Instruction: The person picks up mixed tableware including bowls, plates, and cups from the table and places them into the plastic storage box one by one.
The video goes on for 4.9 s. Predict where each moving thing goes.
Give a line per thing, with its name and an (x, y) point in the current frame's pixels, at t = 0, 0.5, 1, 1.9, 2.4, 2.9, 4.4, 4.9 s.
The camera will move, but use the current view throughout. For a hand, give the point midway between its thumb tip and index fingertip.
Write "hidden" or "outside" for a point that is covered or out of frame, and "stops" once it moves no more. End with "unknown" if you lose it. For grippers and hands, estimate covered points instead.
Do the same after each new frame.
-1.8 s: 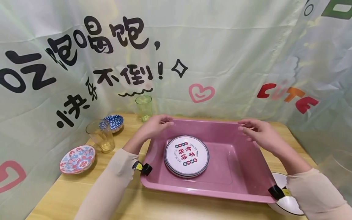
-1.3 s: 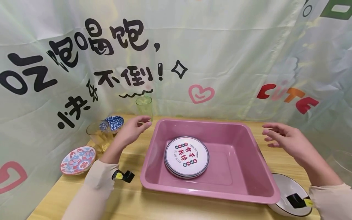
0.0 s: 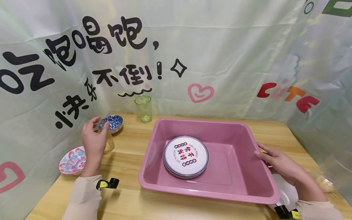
amber translucent cup: (105, 137) (105, 137) (103, 136) (103, 135) (106, 131) (113, 125) hidden (175, 105)
left hand: (105, 120) (97, 121) (96, 126) (99, 128) (102, 124) (111, 116) unknown
right hand: (259, 147) (259, 147) (260, 147) (260, 147) (260, 146) (260, 147) (261, 147) (269, 134)

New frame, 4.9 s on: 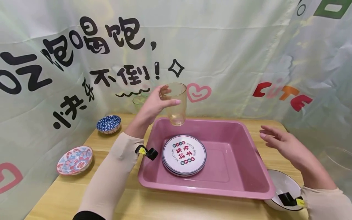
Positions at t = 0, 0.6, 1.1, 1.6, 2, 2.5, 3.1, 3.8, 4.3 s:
amber translucent cup: (174, 104) (196, 109) (205, 119) (209, 122) (210, 127) (212, 132) (211, 135) stops
left hand: (177, 92) (199, 97) (210, 106) (212, 113) (214, 119) (213, 123) (214, 128) stops
right hand: (265, 132) (245, 112) (226, 109) (218, 116) (220, 120) (220, 125) (220, 130) stops

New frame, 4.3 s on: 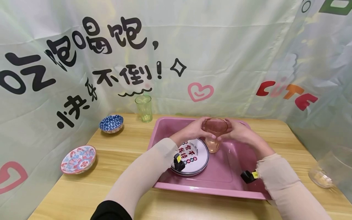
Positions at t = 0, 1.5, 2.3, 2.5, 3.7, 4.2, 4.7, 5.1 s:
clear colorless cup: (331, 168) (331, 168) (331, 168) (331, 168) hidden (327, 164) (318, 160) (310, 152)
left hand: (217, 127) (166, 118) (159, 132) (160, 133) stops
right hand: (224, 129) (259, 130) (301, 142) (315, 143) unknown

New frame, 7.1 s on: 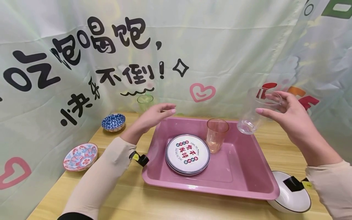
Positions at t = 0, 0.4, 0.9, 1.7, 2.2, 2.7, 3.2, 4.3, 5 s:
clear colorless cup: (257, 111) (247, 106) (236, 103) (222, 108) (221, 112) (221, 116) (220, 120) (218, 126) (218, 126)
left hand: (178, 109) (204, 98) (220, 92) (224, 94) (222, 98) (219, 104) (219, 108) (218, 114) (218, 114)
right hand: (270, 100) (259, 93) (247, 91) (233, 96) (231, 101) (230, 105) (227, 109) (226, 116) (229, 114)

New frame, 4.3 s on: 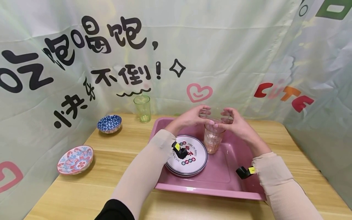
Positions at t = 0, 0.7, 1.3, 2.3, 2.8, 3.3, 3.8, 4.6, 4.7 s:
left hand: (215, 115) (215, 115) (204, 113) (158, 108) (143, 108) (138, 107) (140, 104) (143, 103) (143, 103)
right hand: (224, 116) (227, 114) (238, 116) (264, 143) (261, 149) (258, 148) stops

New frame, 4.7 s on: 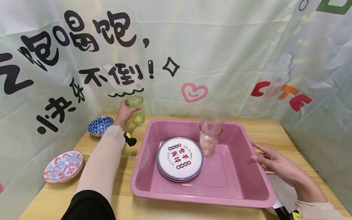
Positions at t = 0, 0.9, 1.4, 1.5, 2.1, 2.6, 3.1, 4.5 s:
green translucent cup: (136, 110) (129, 101) (139, 97) (141, 97) (156, 94) (171, 93) (187, 92) (215, 99)
left hand: (136, 103) (129, 92) (138, 88) (140, 87) (155, 84) (171, 81) (187, 79) (217, 84)
right hand: (256, 151) (255, 150) (256, 151) (256, 152) (256, 152) (260, 149) (257, 117) (227, 81)

